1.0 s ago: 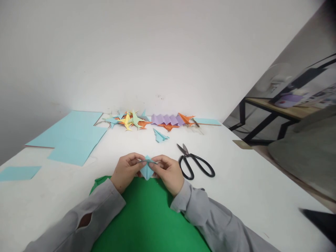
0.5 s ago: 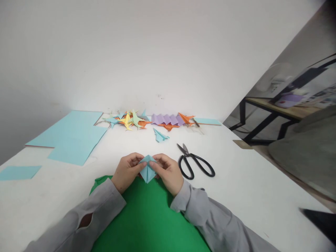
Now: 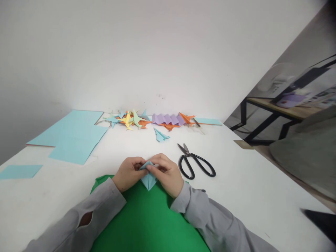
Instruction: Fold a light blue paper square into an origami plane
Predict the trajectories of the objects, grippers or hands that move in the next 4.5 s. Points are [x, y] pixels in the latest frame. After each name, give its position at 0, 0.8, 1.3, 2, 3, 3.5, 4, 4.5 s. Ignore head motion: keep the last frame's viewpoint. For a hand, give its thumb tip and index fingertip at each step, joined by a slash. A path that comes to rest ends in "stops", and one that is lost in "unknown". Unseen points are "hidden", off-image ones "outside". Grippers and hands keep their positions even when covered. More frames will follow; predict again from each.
light blue folded origami paper: [149, 176] [149, 177] [148, 174] [150, 170] [151, 174] [153, 168] stops
left hand: [151, 170]/[150, 170] [151, 173]/[149, 173] [151, 166]/[150, 165] [149, 163]/[150, 164] [146, 163]/[152, 162] [146, 157]/[148, 160] [149, 158]/[146, 172] [151, 163]/[144, 175]
right hand: [148, 166]/[145, 163] [149, 164]/[148, 166] [148, 166]/[152, 164] [149, 165]/[151, 166] [150, 170]/[150, 169] [150, 162]/[153, 164] [149, 163]/[153, 165] [147, 168]/[151, 166]

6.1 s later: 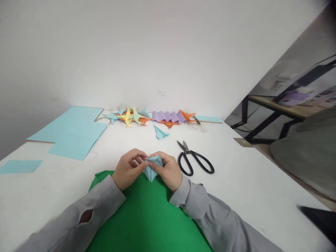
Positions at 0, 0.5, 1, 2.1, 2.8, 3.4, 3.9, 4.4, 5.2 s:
left hand: [149, 163]/[148, 159] [146, 160]/[152, 160] [147, 163]/[151, 164] [151, 169]/[155, 170] [153, 173]/[155, 177] [148, 168]/[156, 166] [151, 171]/[154, 175] [154, 173]/[157, 177] [149, 165]/[155, 167]
right hand: [146, 162]/[149, 160] [147, 162]/[150, 161] [147, 164]/[149, 162] [152, 170]/[147, 164] [151, 171]/[147, 166] [151, 168]/[147, 164] [151, 170]/[146, 167] [151, 170]/[147, 166] [148, 167]/[147, 165]

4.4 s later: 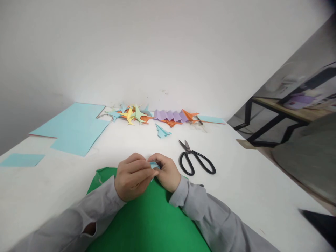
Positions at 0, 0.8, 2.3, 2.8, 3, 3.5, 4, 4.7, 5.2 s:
light blue folded origami paper: [155, 167] [153, 171] [151, 165] [149, 162] [149, 162] [151, 165] [152, 166] [151, 169] [152, 170]
left hand: [156, 173]/[158, 176] [150, 164]/[156, 166] [151, 159]/[151, 159] [150, 157]/[148, 159] [150, 156]/[148, 160] [151, 160]/[150, 163] [150, 160]/[149, 164] [149, 160]/[151, 163] [145, 159]/[149, 158]
right hand: [152, 169]/[148, 165] [149, 165]/[148, 164] [154, 153]/[152, 157] [153, 155]/[150, 157] [152, 154]/[150, 158] [149, 162]/[149, 159] [148, 163]/[150, 160] [145, 164]/[147, 163] [147, 165]/[146, 164]

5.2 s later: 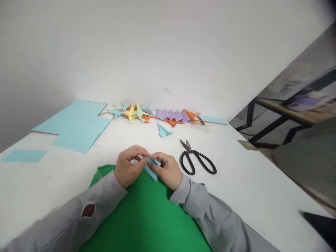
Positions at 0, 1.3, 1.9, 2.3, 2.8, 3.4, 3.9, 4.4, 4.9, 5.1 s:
light blue folded origami paper: [153, 168] [150, 159] [149, 159] [149, 161] [149, 161] [152, 164] [151, 168] [153, 168] [152, 170] [152, 171]
left hand: [146, 157]/[150, 156] [151, 155]/[149, 156] [151, 155]/[149, 157] [152, 157]/[152, 159] [152, 156]/[152, 158] [151, 157]/[152, 159] [155, 163]/[155, 159] [153, 160]/[154, 156] [148, 158]/[152, 157] [148, 157]/[151, 157]
right hand: [148, 163]/[147, 162] [154, 153]/[148, 153] [151, 155]/[148, 157] [149, 156]/[150, 159] [150, 157]/[150, 159] [147, 160]/[147, 157] [148, 163]/[145, 164] [147, 161]/[146, 163] [147, 163]/[145, 164] [147, 164]/[146, 167]

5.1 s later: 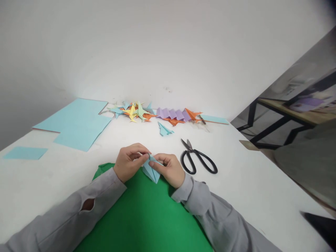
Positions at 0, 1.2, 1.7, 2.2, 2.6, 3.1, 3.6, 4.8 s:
left hand: [150, 155]/[152, 155] [149, 153]/[149, 154] [147, 148]/[147, 150] [154, 158]/[150, 161] [153, 155]/[150, 162] [151, 152]/[152, 160] [149, 150]/[152, 157] [148, 150]/[149, 158]

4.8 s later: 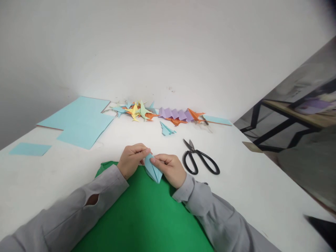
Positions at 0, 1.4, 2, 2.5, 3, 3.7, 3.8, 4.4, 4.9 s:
light blue folded origami paper: [153, 168] [152, 165] [155, 162] [157, 159] [157, 158] [157, 159] stops
left hand: [151, 149]/[151, 157] [154, 152]/[151, 158] [162, 168]/[159, 157] [159, 174]/[157, 153] [157, 174]/[160, 149] [159, 172]/[158, 151] [159, 172]/[158, 151] [161, 175]/[158, 162] [161, 170]/[156, 160]
right hand: [150, 159]/[147, 165] [149, 160]/[151, 164] [153, 155]/[155, 159] [154, 155]/[154, 158] [155, 153]/[155, 157] [154, 154]/[154, 157] [154, 154]/[155, 158] [160, 149]/[161, 164] [151, 160]/[151, 162]

